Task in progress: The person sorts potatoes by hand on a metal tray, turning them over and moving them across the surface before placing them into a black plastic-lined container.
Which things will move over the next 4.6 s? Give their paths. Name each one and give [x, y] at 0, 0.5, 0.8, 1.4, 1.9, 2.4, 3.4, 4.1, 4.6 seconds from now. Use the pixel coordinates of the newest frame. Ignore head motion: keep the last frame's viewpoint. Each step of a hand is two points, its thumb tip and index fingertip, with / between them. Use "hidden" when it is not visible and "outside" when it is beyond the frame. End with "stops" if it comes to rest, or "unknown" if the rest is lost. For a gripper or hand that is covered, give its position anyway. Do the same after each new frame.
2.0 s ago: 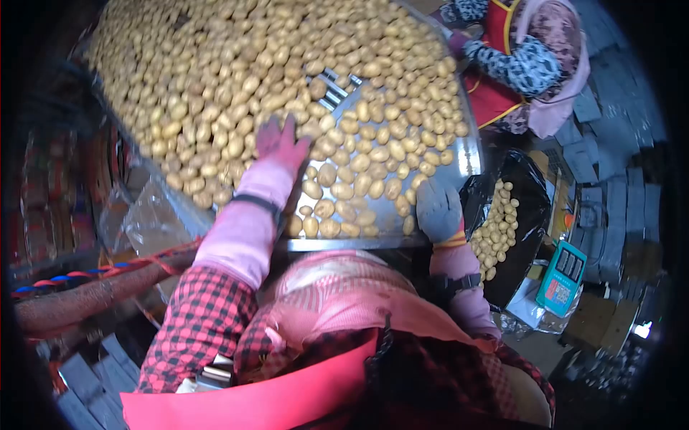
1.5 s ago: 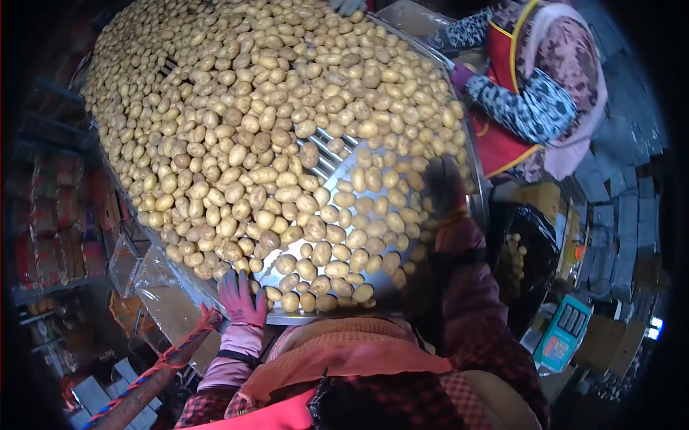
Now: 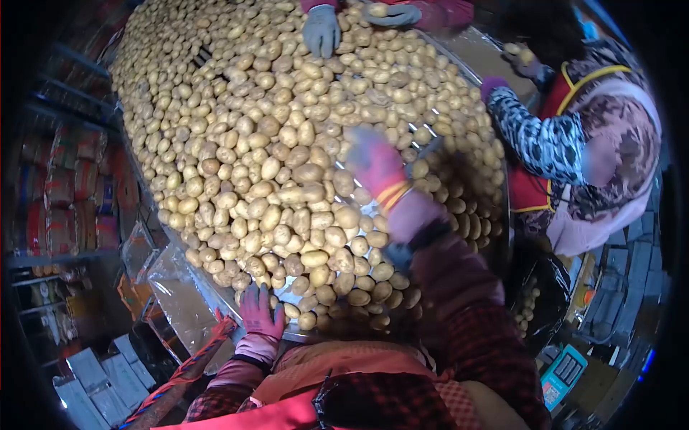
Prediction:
small yellow potato: hidden hidden hidden hidden hidden [414, 241] [209, 379] hidden hidden
left hand: [282, 309]/[264, 286] [279, 307]/[261, 285] [281, 309]/[263, 286] [281, 309]/[263, 287] [279, 308]/[262, 287] [276, 309]/[256, 290] [196, 368]/[203, 361] [261, 354]/[279, 343] [330, 284]/[325, 257]
right hand: [352, 153]/[350, 135] [354, 113]/[361, 99] [318, 190]/[323, 170] [412, 196]/[409, 188] [402, 153]/[402, 145] [416, 234]/[407, 219] [326, 359]/[323, 348] [386, 375]/[386, 364] [395, 354]/[397, 342]

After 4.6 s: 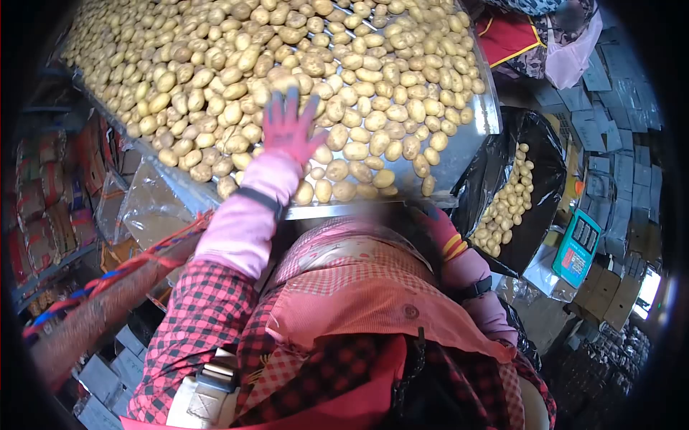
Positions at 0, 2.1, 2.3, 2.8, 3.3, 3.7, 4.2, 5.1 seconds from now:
oval yellow potato: hidden [442, 149] [549, 201] hidden hidden hidden hidden hidden
oval yellow potato: hidden hidden [441, 141] [385, 107] [554, 172] hidden hidden hidden
left hand: [324, 131]/[315, 97] [271, 179]/[248, 154] [279, 181]/[258, 152] [266, 175]/[245, 152] stops
right hand: [411, 211]/[409, 200] [443, 162]/[438, 143] [529, 181]/[523, 174] [381, 118]/[380, 107] [532, 163]/[542, 155] [418, 120]/[427, 102] [400, 93]/[411, 81] [381, 110]/[378, 106]

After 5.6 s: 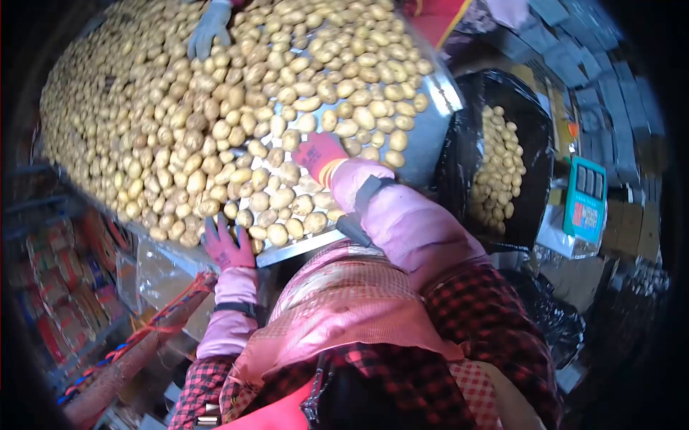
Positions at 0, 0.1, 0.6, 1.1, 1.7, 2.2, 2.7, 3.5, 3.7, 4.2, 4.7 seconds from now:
left hand: [242, 230]/[219, 215] [242, 230]/[221, 216] [244, 230]/[223, 217] [315, 217]/[307, 188] [259, 255]/[249, 236] [278, 271]/[270, 251] [264, 274]/[255, 258] [247, 264]/[245, 262] [248, 269]/[245, 264] [264, 288]/[271, 279] [257, 301]/[262, 286]
right hand: [311, 168]/[300, 156] [316, 175]/[313, 150] [479, 195]/[512, 177] [379, 255]/[376, 226] [384, 222]/[381, 199] [330, 195]/[325, 169] [352, 225]/[339, 206] [284, 197]/[273, 179] [274, 189]/[271, 174] [290, 217]/[273, 214] [230, 248]/[217, 239]

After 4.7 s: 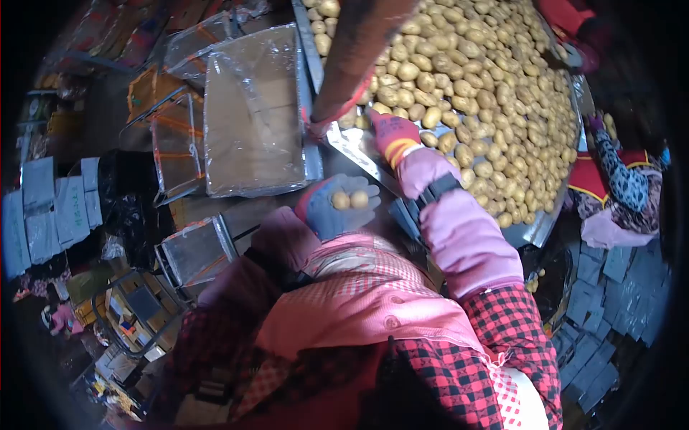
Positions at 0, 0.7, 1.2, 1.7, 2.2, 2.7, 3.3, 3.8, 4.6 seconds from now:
handful of small potatoes: [350, 200] [219, 229] hidden hidden hidden hidden hidden hidden hidden
left hand: [351, 194]/[366, 190] [206, 206]/[223, 208] [309, 198]/[316, 195] [462, 64]/[447, 46] [428, 149]/[439, 124] [409, 148]/[415, 116] [418, 139]/[410, 97] [410, 131]/[409, 98] [421, 131]/[418, 96]
right hand: [374, 135]/[371, 117] [397, 216]/[406, 190] [427, 233]/[437, 214] [478, 237]/[485, 223] [497, 171]/[495, 161] [463, 56]/[463, 53] [459, 152]/[456, 127] [432, 105]/[425, 89] [450, 76]/[455, 65]

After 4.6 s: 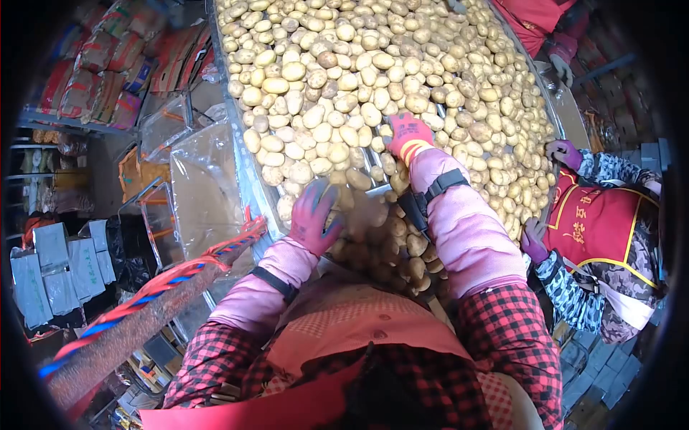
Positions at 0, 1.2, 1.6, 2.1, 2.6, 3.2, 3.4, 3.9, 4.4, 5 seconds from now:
round yellow potato: hidden [346, 216] [342, 216] [349, 224] [356, 227] [363, 230] [366, 231] [363, 229] [360, 227] [368, 226]
round yellow potato: hidden [383, 114] [347, 155] [366, 205] hidden hidden hidden [376, 215] [372, 212] [382, 212]
round yellow potato: hidden hidden hidden hidden hidden [408, 83] [378, 137] [351, 209] [348, 207] [364, 204]
left hand: [344, 222]/[335, 188] [345, 190]/[357, 177] [346, 196]/[364, 186] [347, 189]/[373, 192] [364, 215]/[377, 209] [383, 221]/[393, 214] [378, 205]/[392, 201] [355, 188]/[388, 197] [351, 187]/[378, 199] [360, 183]/[388, 199]
right hand: [384, 139]/[391, 122] [377, 132]/[377, 103] [364, 151]/[360, 134] [368, 181]/[367, 164] [436, 86]/[448, 66] [398, 91]/[410, 76] [374, 141]/[382, 118] [459, 158]/[477, 136] [424, 107]/[434, 90] [469, 138]/[487, 125]

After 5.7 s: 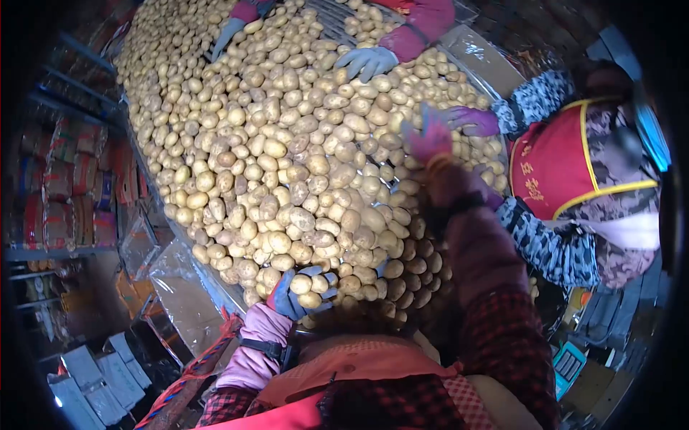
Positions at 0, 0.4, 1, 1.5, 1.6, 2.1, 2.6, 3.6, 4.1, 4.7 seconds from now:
round yellow potato: [310, 300] [310, 295] [309, 295] [310, 296] [309, 295] [310, 296] [310, 298] [438, 355] hidden hidden
round yellow potato: [320, 284] [318, 278] [318, 279] [319, 280] [318, 279] [318, 279] [319, 282] [444, 338] hidden hidden
round yellow potato: [300, 284] [300, 280] [301, 277] [300, 280] [300, 280] [301, 279] [301, 281] [424, 342] hidden hidden
left hand: [288, 267]/[324, 267] [289, 269]/[322, 269] [286, 263]/[318, 266] [285, 264]/[320, 263] [285, 265]/[320, 263] [288, 264]/[322, 263] [288, 266]/[323, 264] [390, 333]/[403, 307] [279, 290]/[257, 271] [278, 302]/[259, 280]
right hand: [400, 124]/[421, 102] [387, 86]/[398, 76] [269, 219]/[274, 184] [396, 134]/[399, 116] [392, 135]/[393, 115] [390, 154]/[381, 143] [385, 161]/[371, 156] [461, 339]/[450, 337] [468, 295]/[493, 283] [398, 186]/[417, 162]

